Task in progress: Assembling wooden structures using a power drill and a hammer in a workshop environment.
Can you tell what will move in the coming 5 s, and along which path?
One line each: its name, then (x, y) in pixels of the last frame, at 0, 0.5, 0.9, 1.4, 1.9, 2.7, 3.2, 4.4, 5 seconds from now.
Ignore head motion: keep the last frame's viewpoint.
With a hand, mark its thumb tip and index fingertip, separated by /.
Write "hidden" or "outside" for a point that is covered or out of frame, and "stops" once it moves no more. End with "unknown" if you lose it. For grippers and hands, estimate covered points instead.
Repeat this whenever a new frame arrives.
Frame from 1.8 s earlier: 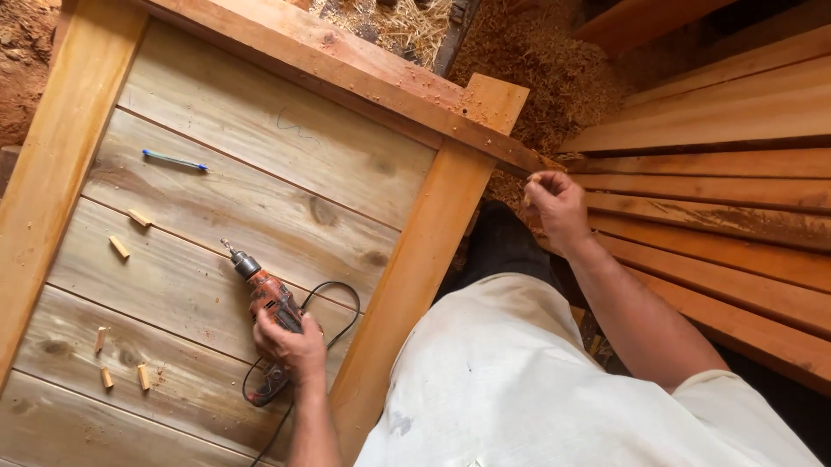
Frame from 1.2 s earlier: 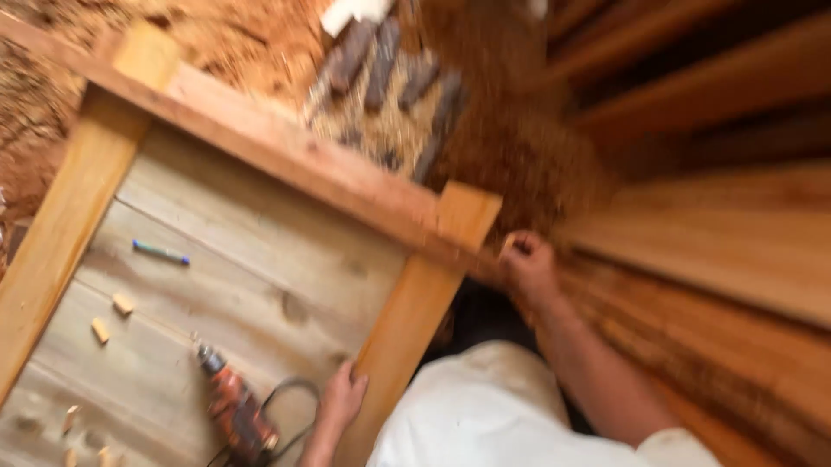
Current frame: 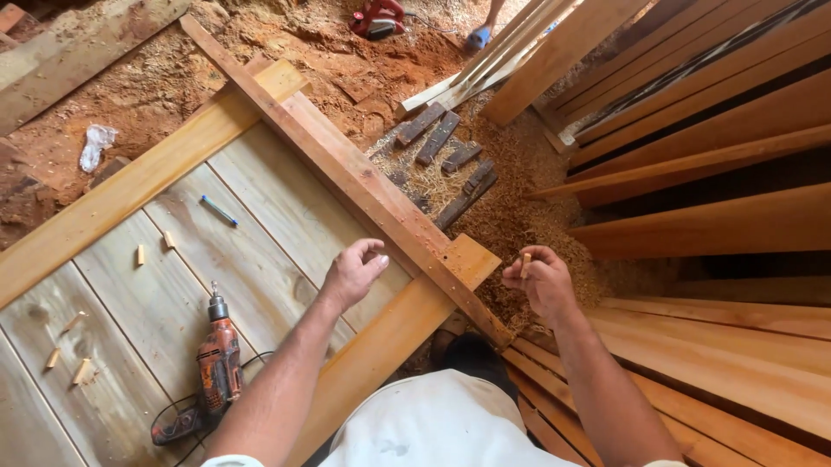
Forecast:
black-handled claw hammer: hidden hidden (478, 28) (402, 218) (333, 301) (378, 294) (419, 268) (427, 268) (418, 263)
small wooden dowel peg: (526, 263) hidden hidden hidden (466, 248) (457, 247) hidden hidden hidden
left hand: (384, 261)/(382, 247) (345, 316)/(346, 309) (337, 297)/(335, 291) (383, 218)/(407, 195) (347, 310)/(344, 299) (373, 328)/(372, 322) (413, 293)/(409, 276) (408, 288)/(404, 280) (395, 290)/(392, 283)
right hand: (522, 268)/(525, 250) (432, 150)/(438, 152) (469, 29)/(482, 40) (432, 231)/(435, 229) (463, 252)/(461, 245) (453, 251)/(456, 246) (446, 252)/(453, 251) (455, 296)/(482, 284) (459, 299)/(475, 297)

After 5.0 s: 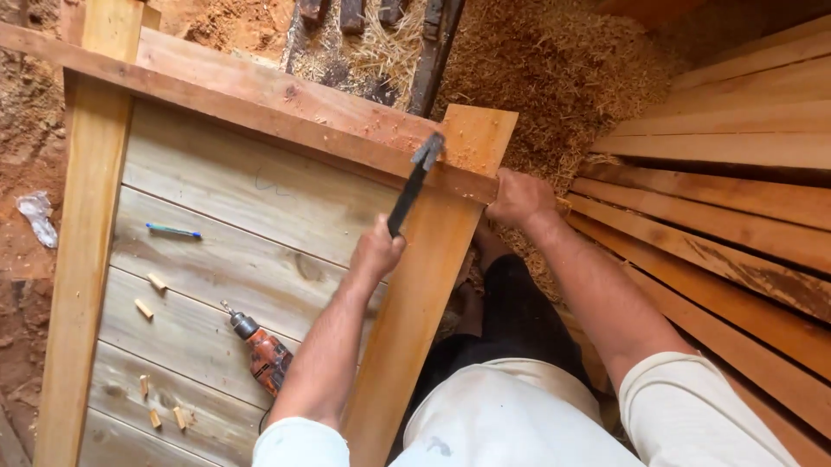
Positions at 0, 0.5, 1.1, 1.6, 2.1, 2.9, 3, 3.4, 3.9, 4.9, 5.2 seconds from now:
black-handled claw hammer: (409, 193) (406, 199) (411, 135) (411, 147) (405, 130) (382, 205) (401, 183) (399, 193) (414, 192) (372, 209) (378, 198)
left hand: (398, 242)/(391, 233) (393, 243)/(385, 233) (400, 213)/(389, 210) (402, 219)/(392, 210) (393, 209)/(382, 201) (401, 224)/(389, 231) (394, 229)/(389, 223) (397, 222)/(387, 227) (399, 230)/(391, 227) (384, 244)/(375, 247) (385, 226)/(376, 228)
right hand: (479, 216)/(499, 199) (483, 213)/(502, 199) (489, 209)/(500, 198) (486, 213)/(499, 200) (489, 207)/(501, 195) (487, 205)/(502, 195) (490, 207)/(502, 195) (489, 205)/(502, 194) (490, 204)/(503, 194) (522, 100)/(483, 130) (490, 134)/(479, 150)

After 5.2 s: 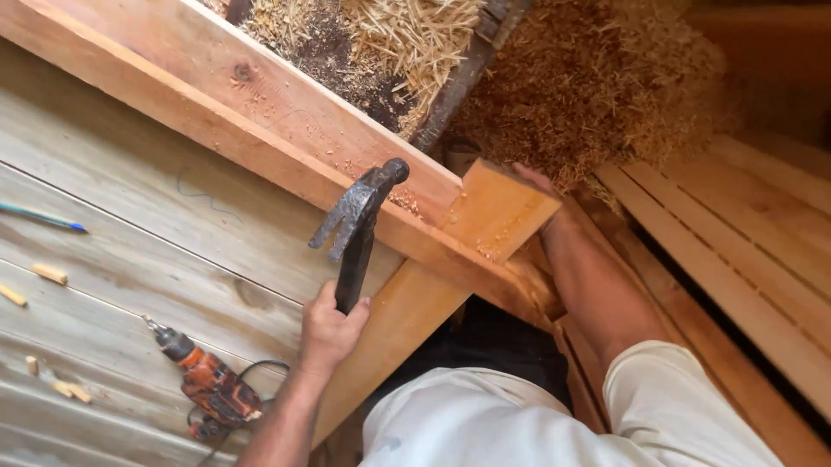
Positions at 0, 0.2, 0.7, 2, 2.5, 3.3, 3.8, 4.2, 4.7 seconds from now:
black-handled claw hammer: (356, 253) (347, 227) (302, 234) (294, 203) (296, 197) (321, 206) outside outside outside
left hand: (360, 298)/(348, 299) (352, 273)/(341, 273) (344, 268)/(333, 286) (340, 230)/(337, 241) (338, 230)/(333, 241) (350, 236)/(348, 249) outside outside outside
right hand: (511, 180)/(490, 191) (481, 186)/(467, 196) (460, 195)/(451, 202) (420, 199)/(449, 179) (425, 200)/(455, 184) outside outside outside outside

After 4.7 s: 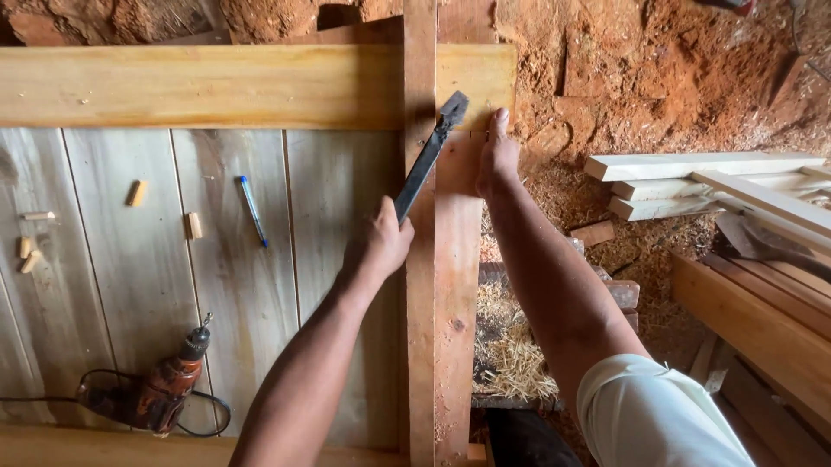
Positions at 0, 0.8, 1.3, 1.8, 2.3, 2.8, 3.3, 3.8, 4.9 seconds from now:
black-handled claw hammer: (422, 169) (539, 261) (572, 250) (537, 226) (553, 304) (316, 278) (380, 195) (437, 151) (317, 331)
left hand: (402, 220)/(392, 217) (521, 315)/(513, 293) (564, 300)/(549, 283) (538, 297)/(525, 286) (543, 367)/(534, 332) (341, 298)/(332, 300) (388, 253)/(362, 230) (415, 202)/(406, 186) (350, 349)/(342, 343)
right hand: (503, 101)/(488, 130) (576, 271)/(602, 255) (613, 262)/(616, 268) (614, 266)/(618, 271) (612, 266)/(614, 270) (494, 152)/(487, 162) (477, 113)/(482, 138) (478, 115)/(486, 140) (497, 218)/(498, 215)

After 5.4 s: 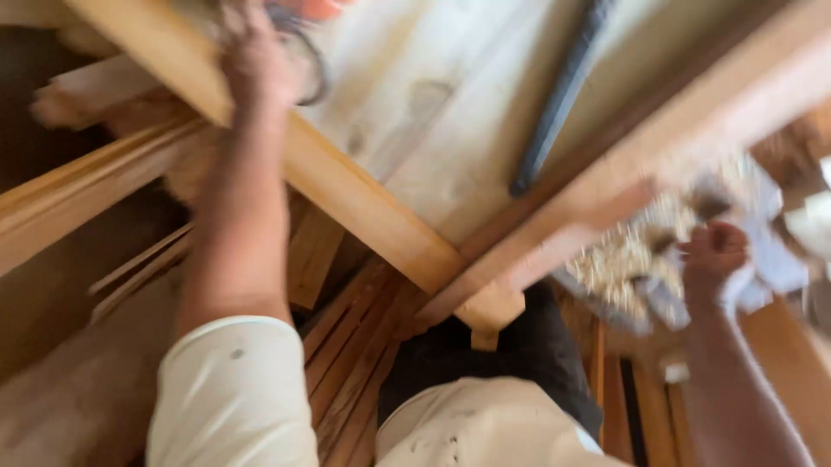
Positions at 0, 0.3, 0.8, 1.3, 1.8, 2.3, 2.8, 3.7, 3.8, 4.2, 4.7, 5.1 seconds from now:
orange corded power drill: (312, 8) (314, 19) (416, 178) (545, 372) outside outside outside outside outside outside outside hidden
left hand: (291, 56)/(251, 15) (292, 44)/(307, 19) (387, 184)/(384, 154) (489, 334)/(492, 333) outside outside outside/(704, 452) outside outside outside outside outside
right hand: (703, 232)/(712, 232) (592, 398)/(600, 401) (557, 432)/(554, 431) outside outside outside outside outside outside outside outside outside

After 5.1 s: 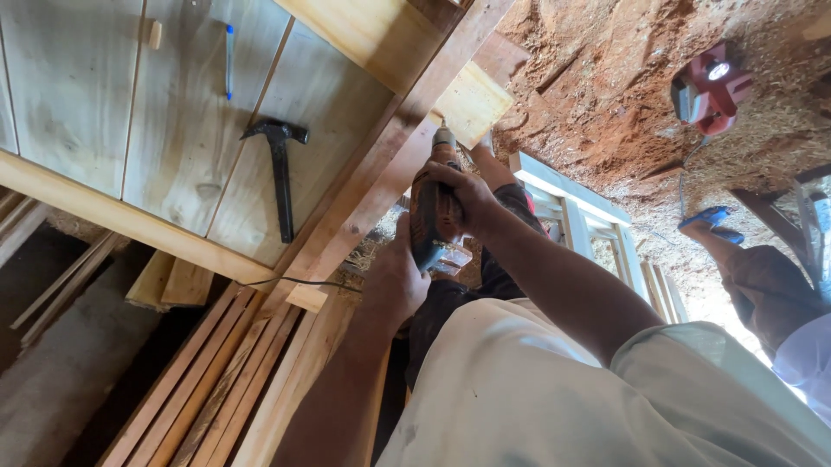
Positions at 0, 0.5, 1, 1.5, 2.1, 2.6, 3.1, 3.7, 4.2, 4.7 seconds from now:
orange corded power drill: (436, 202) (435, 187) (434, 179) (429, 168) (430, 198) (431, 187) (431, 168) (431, 185) (430, 213) (193, 229)
left hand: (419, 269)/(403, 212) (423, 260)/(404, 199) (421, 258)/(402, 195) (424, 246)/(400, 187) (429, 260)/(402, 205) (431, 254)/(403, 198) (439, 241)/(406, 193) (439, 256)/(410, 208) (439, 291)/(404, 238) (208, 251)/(246, 255)
right hand: (423, 152)/(430, 179) (418, 150)/(431, 160) (414, 150)/(427, 160) (412, 139)/(423, 148) (419, 156)/(429, 164) (413, 151)/(425, 157) (403, 145)/(426, 148) (415, 154)/(430, 161) (423, 169)/(438, 187) (282, 191)/(281, 181)

